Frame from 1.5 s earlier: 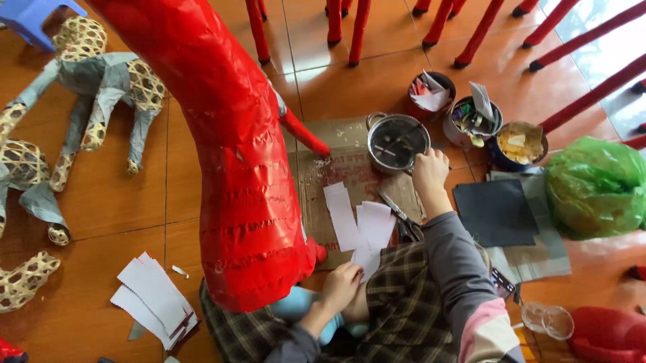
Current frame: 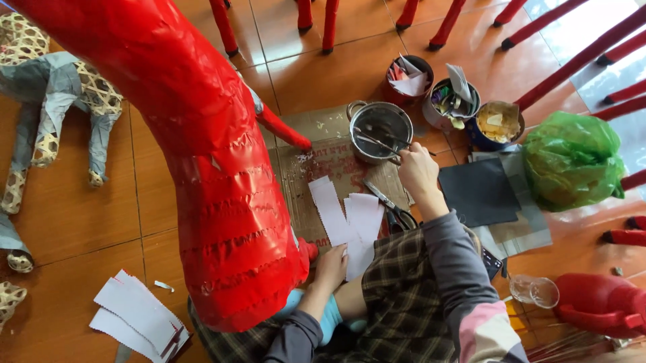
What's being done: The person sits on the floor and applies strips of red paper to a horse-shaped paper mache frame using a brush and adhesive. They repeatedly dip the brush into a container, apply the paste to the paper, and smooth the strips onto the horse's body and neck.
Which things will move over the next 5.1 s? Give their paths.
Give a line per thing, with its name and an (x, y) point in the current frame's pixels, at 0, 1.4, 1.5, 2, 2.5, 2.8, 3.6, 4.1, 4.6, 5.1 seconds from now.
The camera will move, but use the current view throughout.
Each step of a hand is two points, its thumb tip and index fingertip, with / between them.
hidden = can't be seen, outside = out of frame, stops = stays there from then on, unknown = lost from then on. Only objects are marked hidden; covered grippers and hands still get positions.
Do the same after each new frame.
thin paste brush: (378, 143) (355, 225) (354, 228) (360, 218) (349, 197) (342, 191) (361, 232) (336, 193) (378, 152) (391, 139)
red paper strip with white back: (329, 210) (329, 210) (329, 210) (329, 210) (329, 210) (329, 210) (329, 210) (329, 210) (329, 210) (359, 217)
left hand: (346, 256)/(347, 246) (324, 257)/(324, 231) (324, 259)/(325, 232) (340, 261)/(337, 245) (349, 261)/(337, 244) (349, 261)/(336, 244) (349, 262)/(336, 244) (348, 262)/(335, 244) (344, 246)/(339, 239) (356, 226)/(362, 223)
right hand: (401, 160)/(402, 161) (378, 214)/(372, 213) (375, 217)/(367, 216) (388, 208)/(384, 209) (373, 196)/(373, 198) (363, 192)/(360, 192) (386, 217)/(384, 218) (357, 197)/(357, 196) (388, 156)/(379, 161) (416, 145)/(402, 144)

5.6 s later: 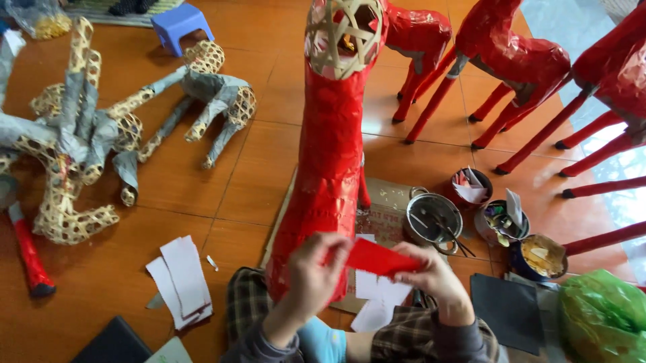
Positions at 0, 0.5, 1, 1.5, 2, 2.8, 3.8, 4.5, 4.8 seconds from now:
red paper horse with woven bamboo head: (328, 176) (328, 176) (328, 176) (328, 176) (328, 176) (328, 176) (328, 176) (355, 150) (379, 112)
red paper strip with white back: (382, 259) (331, 88) (333, 80) (343, 68) (342, 70) (340, 65) (338, 66) hidden hidden
left hand: (348, 246)/(346, 240) (263, 76)/(274, 85) (262, 45)/(279, 61) (296, 31)/(307, 51) (303, 27)/(311, 42) (296, 52)/(284, 20) (245, 99)/(246, 83) (292, 231)/(278, 217) (269, 215)/(265, 206)
right hand: (394, 279)/(386, 262) (395, 86)/(387, 91) (398, 80)/(381, 86) (391, 72)/(376, 81) (381, 66)/(374, 78) (390, 33)/(408, 20) (386, 101)/(381, 88) (366, 174)/(364, 165) (380, 179)/(388, 171)

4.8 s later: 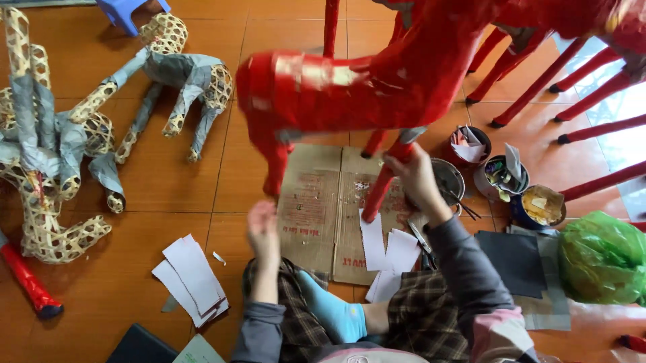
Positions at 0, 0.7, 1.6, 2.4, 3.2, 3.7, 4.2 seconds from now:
red paper horse with woven bamboo head: (378, 89) (371, 119) (385, 77) (381, 108) stops
red paper strip with white back: (402, 251) (402, 251) (402, 251) (402, 251) (402, 244) (378, 240) (352, 237)
left hand: (272, 214)/(266, 205) (338, 209)/(325, 197) (342, 177)/(331, 163) (339, 251)/(331, 237) (356, 273)/(355, 269) (381, 267)/(374, 254) (351, 257)/(337, 252)
right hand: (384, 159)/(391, 150) (379, 198)/(383, 197) (388, 180)/(399, 164) (399, 258)/(402, 252) (402, 257)/(401, 257) (383, 248)/(386, 243) (461, 203)/(461, 201)

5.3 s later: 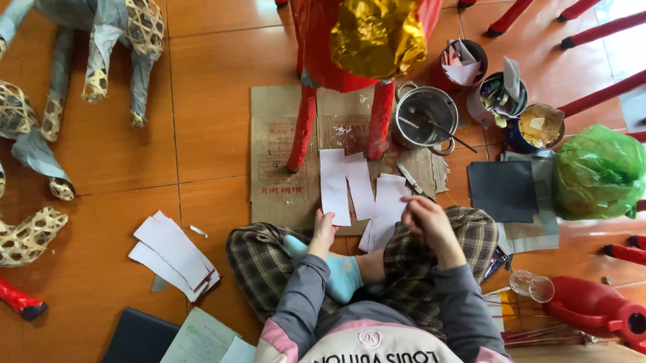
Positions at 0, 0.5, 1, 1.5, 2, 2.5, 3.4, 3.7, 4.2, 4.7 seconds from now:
thin paste brush: (414, 205) (338, 171) (356, 235) (353, 202) (331, 176) (345, 167) (354, 173) (374, 207) (430, 141) (430, 141)
red paper strip with white back: (334, 187) (336, 189) (332, 185) (331, 188) (332, 189) (332, 188) (335, 188) (335, 189) (334, 194) (352, 211)
left hand: (333, 212)/(323, 205) (339, 211)/(335, 210) (336, 204)/(337, 209) (333, 208)/(332, 211) (334, 207)/(332, 210) (336, 208)/(333, 208) (336, 210)/(333, 211) (338, 212)/(335, 210) (331, 206)/(333, 201) (343, 211)/(340, 198)
right hand: (412, 201)/(404, 197) (356, 186)/(347, 180) (378, 251)/(373, 248) (377, 227)/(367, 215) (348, 198)/(340, 187) (361, 189)/(352, 177) (368, 196)/(359, 182) (392, 229)/(386, 221) (385, 184)/(370, 177) (386, 197)/(376, 192)

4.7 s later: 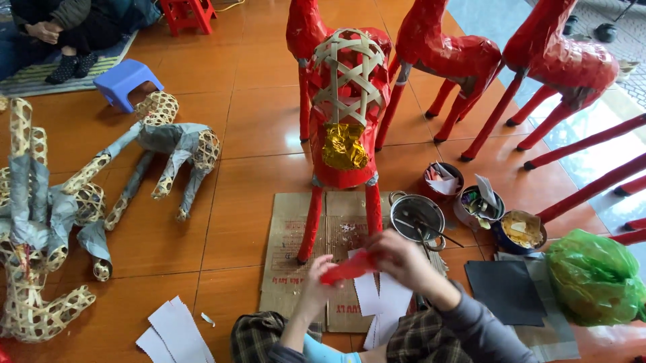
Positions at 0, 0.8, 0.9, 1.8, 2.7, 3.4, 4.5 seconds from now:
red paper strip with white back: (349, 268) outside (333, 13) (349, 36) (353, 42) (351, 39) hidden
left hand: (346, 284)/(344, 273) (243, 0)/outside (245, 29)/outside (296, 89)/(308, 74) (318, 96)/(328, 86) (326, 96)/(310, 87) (291, 242)/(297, 232)
right hand: (376, 260)/(367, 255) outside outside (400, 75)/(389, 69) (392, 90)/(381, 82) (386, 104)/(382, 95) (365, 264)/(368, 260)

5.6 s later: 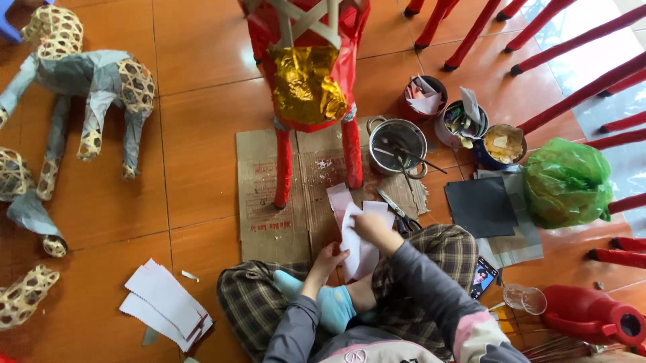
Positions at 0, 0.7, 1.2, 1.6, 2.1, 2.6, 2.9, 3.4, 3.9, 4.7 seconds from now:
thin paste brush: (402, 166) (388, 179) (389, 172) (365, 224) (323, 207) (340, 268) (358, 259) (315, 208) (333, 219) (337, 214)
red paper strip with white back: (352, 240) (343, 234) (323, 230) (317, 220) stops
left hand: (352, 253)/(348, 248) (344, 231)/(339, 224) (320, 230)/(314, 235) (313, 229)/(312, 235) (331, 240)/(327, 245) (324, 242)/(323, 245) stops
right hand: (351, 227)/(354, 222) (395, 200)/(397, 196) (400, 193)/(386, 196) (373, 230)/(366, 226) (344, 229)/(336, 217) (367, 282)/(363, 281) (387, 281)/(381, 274) (334, 227)/(322, 216) (359, 237)/(346, 227) (361, 231)/(346, 223)

